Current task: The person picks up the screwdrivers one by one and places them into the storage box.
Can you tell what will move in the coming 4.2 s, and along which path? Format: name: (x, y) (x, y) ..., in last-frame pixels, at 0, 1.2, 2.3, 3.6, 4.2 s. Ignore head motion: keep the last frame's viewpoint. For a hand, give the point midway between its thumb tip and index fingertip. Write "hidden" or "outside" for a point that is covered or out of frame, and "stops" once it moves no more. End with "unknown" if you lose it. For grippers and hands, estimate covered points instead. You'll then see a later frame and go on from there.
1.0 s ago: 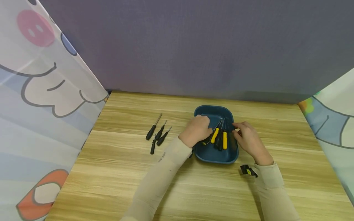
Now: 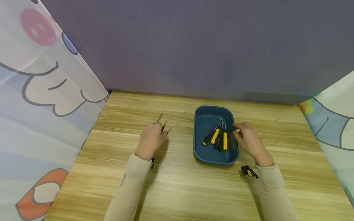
long black screwdriver: (159, 119) (154, 127) (172, 123) hidden hidden
left hand: (162, 136) (150, 136) (171, 132) (221, 134) (221, 134)

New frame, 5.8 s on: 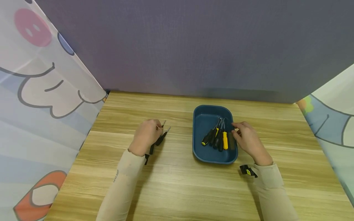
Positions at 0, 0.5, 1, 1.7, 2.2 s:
slim black screwdriver: (162, 126) (160, 129) (162, 129) (171, 123) (198, 120)
left hand: (160, 130) (157, 137) (158, 137) (168, 131) (195, 127)

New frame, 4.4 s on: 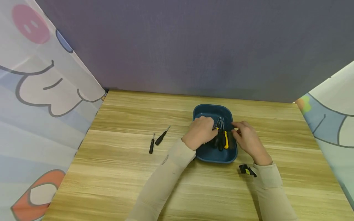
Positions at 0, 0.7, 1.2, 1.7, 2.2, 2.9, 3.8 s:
thick-handled black screwdriver: (162, 136) (162, 136) (162, 136) (164, 134) (164, 134) (174, 129) (214, 120)
left hand: (215, 135) (182, 137) (164, 141) (158, 142) (158, 142) (171, 137) (213, 128)

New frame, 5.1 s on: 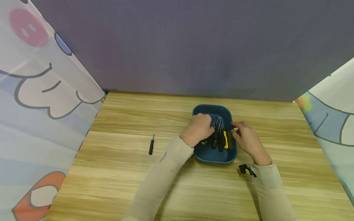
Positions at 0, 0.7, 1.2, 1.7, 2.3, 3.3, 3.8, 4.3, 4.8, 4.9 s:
small black screwdriver: (152, 145) (152, 145) (152, 144) (152, 142) (152, 142) (169, 132) (192, 122) (216, 120) hidden hidden
left hand: (211, 131) (181, 140) (162, 146) (151, 151) (149, 150) (167, 139) (190, 130) (217, 127) (226, 131) (226, 131)

